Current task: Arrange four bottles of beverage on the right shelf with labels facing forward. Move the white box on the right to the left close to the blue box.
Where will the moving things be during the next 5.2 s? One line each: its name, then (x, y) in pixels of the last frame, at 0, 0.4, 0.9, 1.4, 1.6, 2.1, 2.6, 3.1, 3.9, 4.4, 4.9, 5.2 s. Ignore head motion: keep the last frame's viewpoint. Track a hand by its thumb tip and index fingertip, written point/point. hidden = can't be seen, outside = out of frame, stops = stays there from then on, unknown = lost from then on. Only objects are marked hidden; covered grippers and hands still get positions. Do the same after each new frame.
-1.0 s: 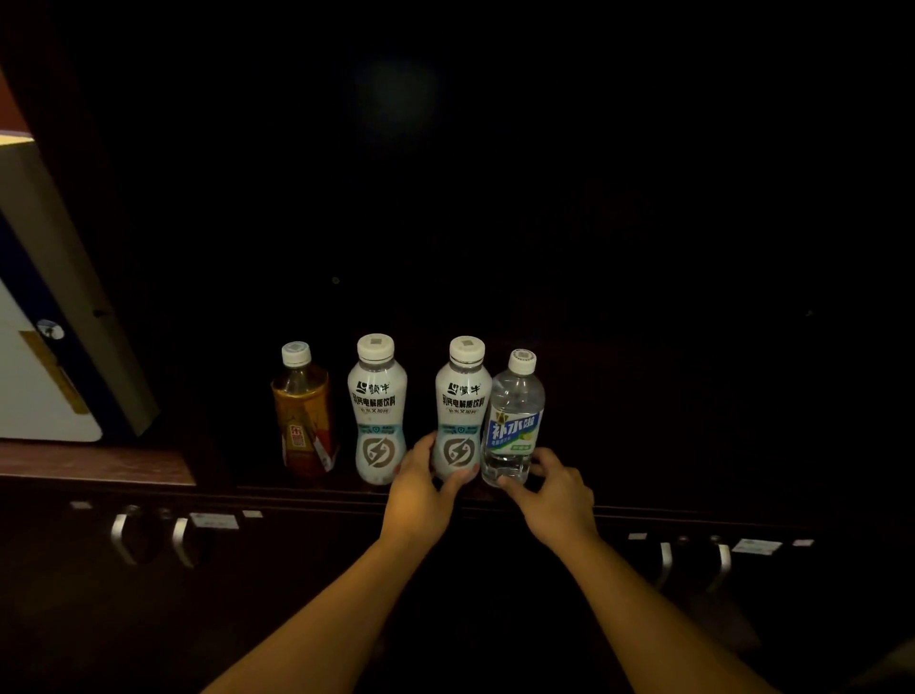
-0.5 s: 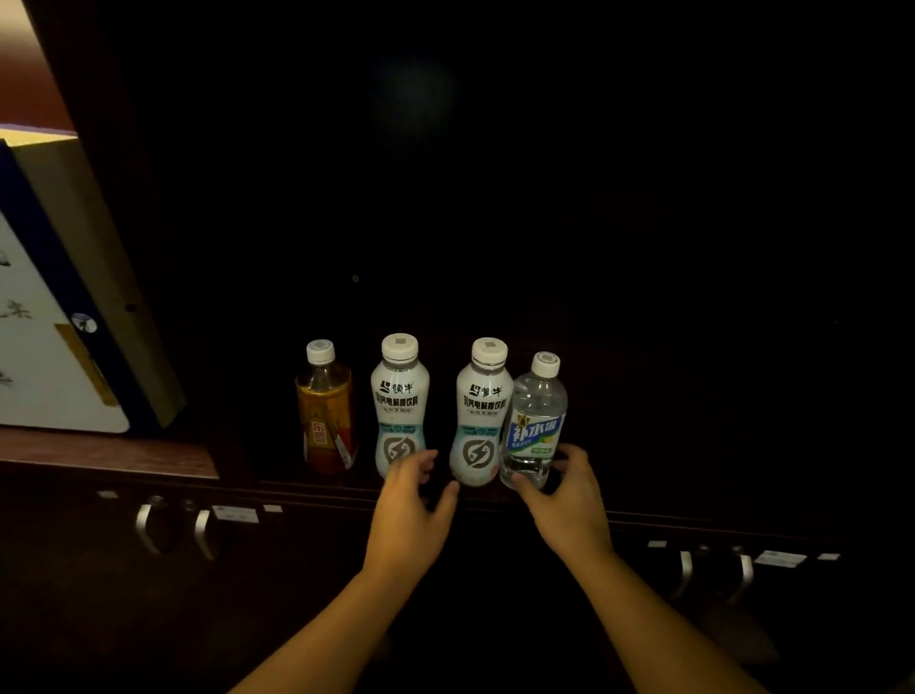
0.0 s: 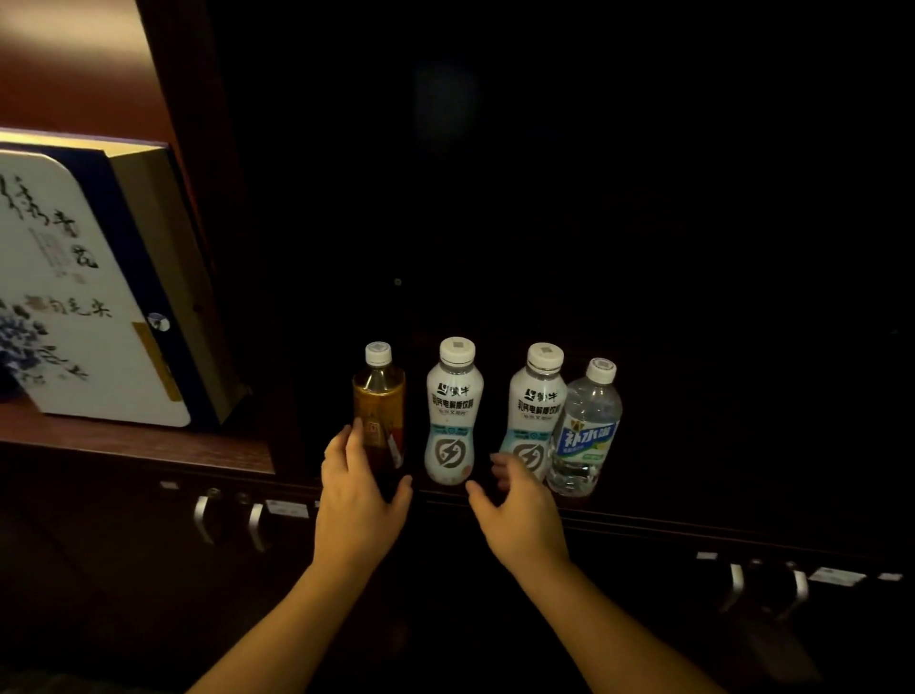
amber tea bottle: (380, 409) (380, 409) (394, 410) (399, 412) (401, 412) (401, 411) (419, 412) (422, 411) (422, 412) stops
white drink bottle with teal band: (453, 412) (454, 412) (455, 410) (454, 412) (453, 414) (453, 412) (473, 413) (477, 412) (475, 411) (469, 427) stops
left hand: (409, 483)/(358, 422) (400, 467)/(349, 403) (408, 463)/(375, 414) (422, 474)/(377, 418) (441, 483)/(376, 412) (457, 480)/(381, 410) (474, 481)/(400, 413) (478, 481)/(403, 412) (486, 481)/(402, 409) (442, 471)/(404, 434) (308, 514)/(292, 509) (46, 517)/(25, 504)
right hand: (468, 482)/(490, 454) (434, 475)/(468, 431) (437, 471)/(464, 436) (445, 480)/(473, 436) (490, 484)/(513, 465) (525, 481)/(603, 431) (527, 476)/(593, 433) (527, 474)/(593, 432) (522, 477)/(592, 436) (553, 460)/(606, 419) (408, 485)/(417, 484) (203, 493)/(216, 486)

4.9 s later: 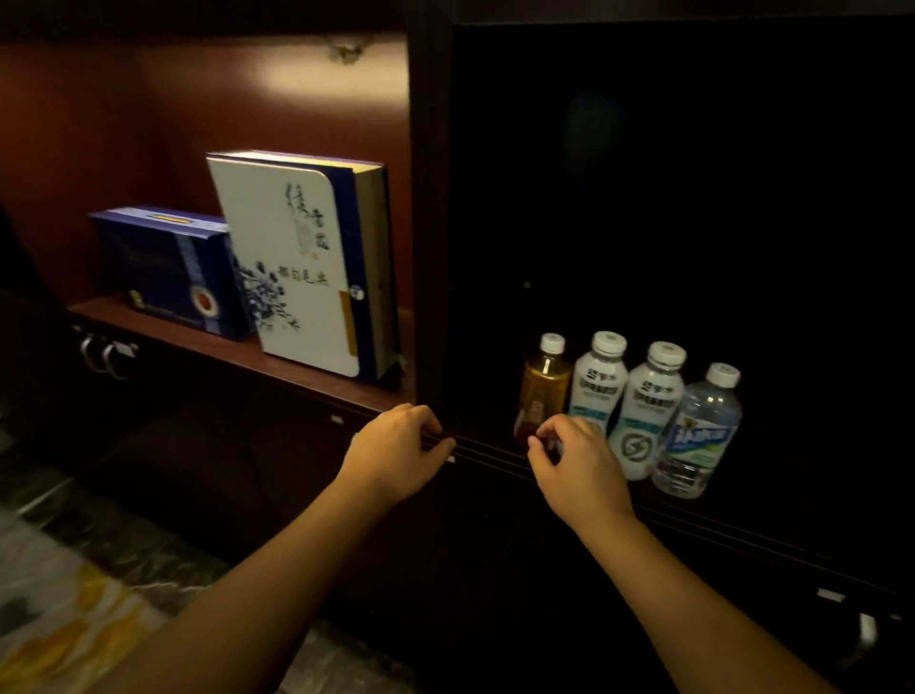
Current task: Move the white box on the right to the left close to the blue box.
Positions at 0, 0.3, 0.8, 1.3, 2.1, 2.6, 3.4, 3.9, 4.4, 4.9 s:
white tea gift box with blue flowers: (296, 268) (296, 268) (296, 268) (317, 266) (333, 268) (321, 265) (312, 266) (314, 268) (308, 266) (288, 258)
left hand: (453, 442)/(442, 436) (293, 406)/(280, 396) (238, 359)/(222, 344) (282, 358)/(253, 318) (290, 354)/(265, 324) (280, 347)/(256, 319) (190, 244)/(195, 204) (194, 255)/(243, 220) (195, 256)/(245, 220) (209, 256)/(253, 223)
right hand: (532, 438)/(539, 440) (383, 412)/(391, 410) (325, 371)/(351, 359) (338, 372)/(385, 355) (352, 366)/(379, 356) (341, 360)/(371, 353) (326, 354)/(350, 347) (323, 353)/(351, 346) (321, 352)/(343, 342) (319, 351)/(341, 344)

